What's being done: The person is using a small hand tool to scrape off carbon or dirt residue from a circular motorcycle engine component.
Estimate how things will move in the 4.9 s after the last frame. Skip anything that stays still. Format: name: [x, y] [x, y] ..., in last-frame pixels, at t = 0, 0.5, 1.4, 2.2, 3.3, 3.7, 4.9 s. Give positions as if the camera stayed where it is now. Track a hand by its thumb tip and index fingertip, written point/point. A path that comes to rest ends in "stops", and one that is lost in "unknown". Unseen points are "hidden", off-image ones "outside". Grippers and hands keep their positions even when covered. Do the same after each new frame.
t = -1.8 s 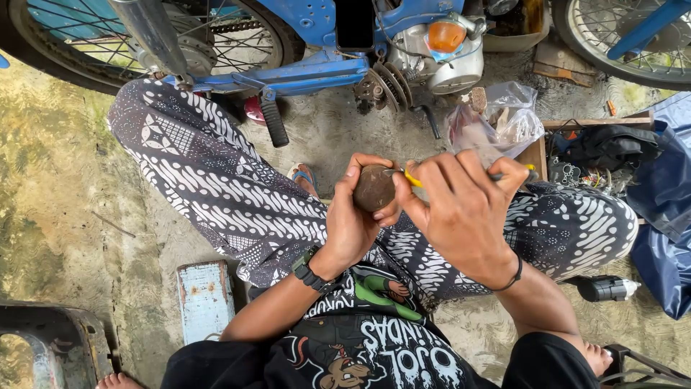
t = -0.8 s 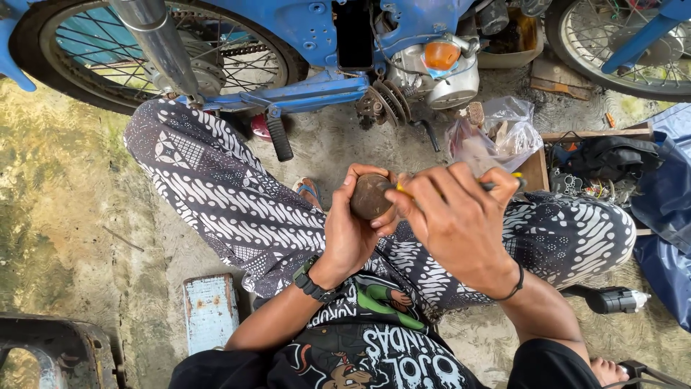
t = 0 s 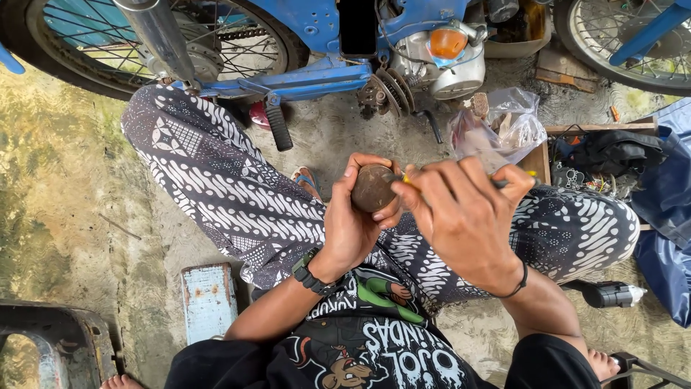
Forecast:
left hand: [355, 167]/[384, 164] [352, 167]/[379, 164] [349, 168]/[379, 165] [353, 168]/[383, 162] [350, 167]/[379, 164] [341, 166]/[373, 162] [339, 162]/[368, 158]
right hand: [395, 176]/[421, 186] [392, 181]/[414, 192] [394, 178]/[415, 186] [389, 177]/[406, 172] [389, 175]/[410, 183] [385, 172]/[414, 185] [386, 173]/[403, 183]

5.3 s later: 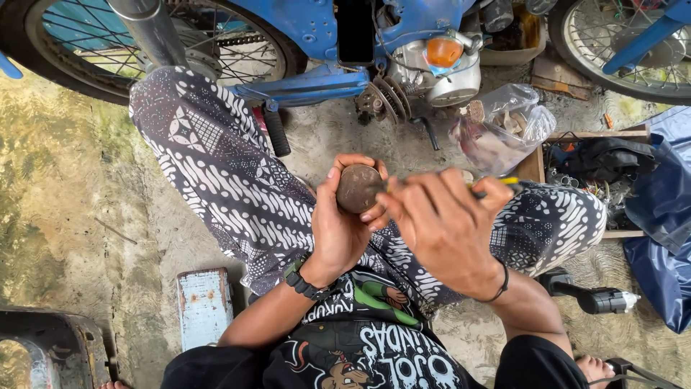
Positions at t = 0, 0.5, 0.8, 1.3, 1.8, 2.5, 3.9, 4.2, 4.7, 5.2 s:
round brown engine piston: [358, 188] [359, 187] [361, 190] [362, 190] [363, 190] [368, 190] [376, 193] stops
yellow utility knife: [445, 185] [445, 188] [449, 187] [448, 190] [451, 188] [456, 183] [458, 188] stops
left hand: [338, 167]/[366, 164] [338, 168]/[365, 164] [341, 170]/[369, 164] [342, 169]/[370, 164] [344, 171]/[370, 165] [349, 169]/[375, 166] [359, 173]/[386, 170] stops
right hand: [377, 187]/[399, 186] [386, 185]/[410, 200] [391, 183]/[414, 198] [389, 187]/[415, 202] [390, 184]/[415, 199] [394, 180]/[415, 188] [400, 184]/[422, 194] [398, 192]/[418, 200] [390, 195]/[415, 205] [394, 189]/[420, 201]

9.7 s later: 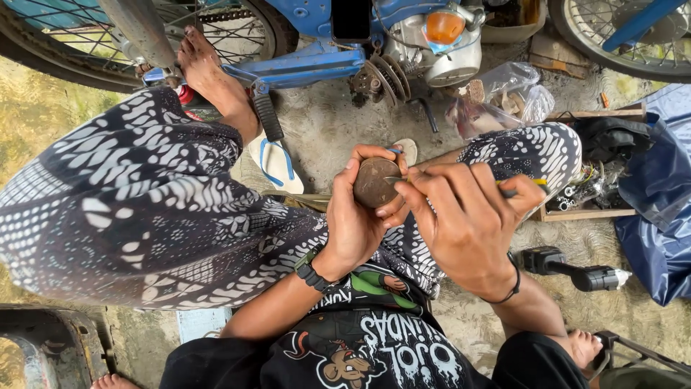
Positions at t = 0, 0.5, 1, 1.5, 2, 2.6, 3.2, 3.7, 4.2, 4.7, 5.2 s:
round brown engine piston: [377, 182] [393, 164] [389, 165] [383, 169] [378, 171] stops
yellow utility knife: [465, 183] [485, 167] [482, 165] [477, 166] [471, 170] [472, 168] [469, 172] stops
left hand: [356, 161]/[386, 156] [369, 141]/[402, 136] [366, 143]/[398, 137] [361, 147]/[391, 142] [357, 150]/[386, 145] [357, 151]/[387, 144] [358, 151]/[387, 145] [353, 148]/[385, 143] stops
right hand: [400, 176]/[422, 191] [409, 159]/[431, 165] [411, 154]/[431, 163] [407, 154]/[428, 168] [401, 161]/[424, 171] [403, 158]/[422, 170] [402, 160]/[423, 175] [398, 161]/[418, 172] [398, 166]/[416, 179] stops

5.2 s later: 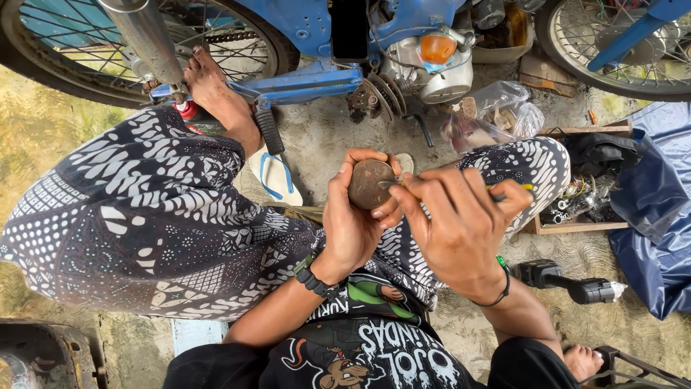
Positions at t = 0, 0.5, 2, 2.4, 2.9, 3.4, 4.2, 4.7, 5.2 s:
yellow utility knife: [457, 188] [454, 189] [464, 179] [455, 183] [455, 185] [454, 185] [431, 179] [420, 184] [420, 191]
left hand: [349, 162]/[378, 158] [343, 161]/[375, 157] [351, 167]/[382, 160] [351, 166]/[379, 161] [350, 165]/[378, 161] [348, 181]/[376, 159] [342, 155]/[363, 147] [333, 156]/[364, 154] [349, 163]/[365, 161]
right hand: [391, 180]/[413, 192] [387, 184]/[407, 190] [401, 168]/[418, 180] [386, 176]/[410, 185] [387, 177]/[409, 181] [414, 166]/[421, 172] [396, 171]/[407, 161] [380, 179]/[389, 170] [378, 171]/[391, 179]

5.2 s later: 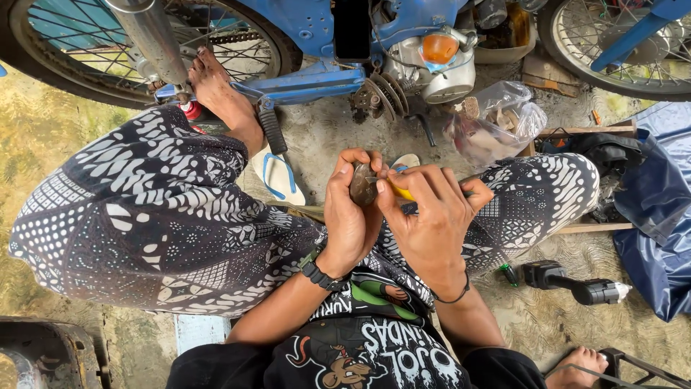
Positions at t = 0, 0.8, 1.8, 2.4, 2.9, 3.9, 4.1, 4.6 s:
right hand: [379, 172]/[392, 180] [381, 169]/[396, 183] [378, 174]/[389, 186] [380, 172]/[389, 190] [380, 175]/[387, 193] [382, 170]/[390, 188] [378, 179]/[386, 194] [376, 180]/[384, 198]

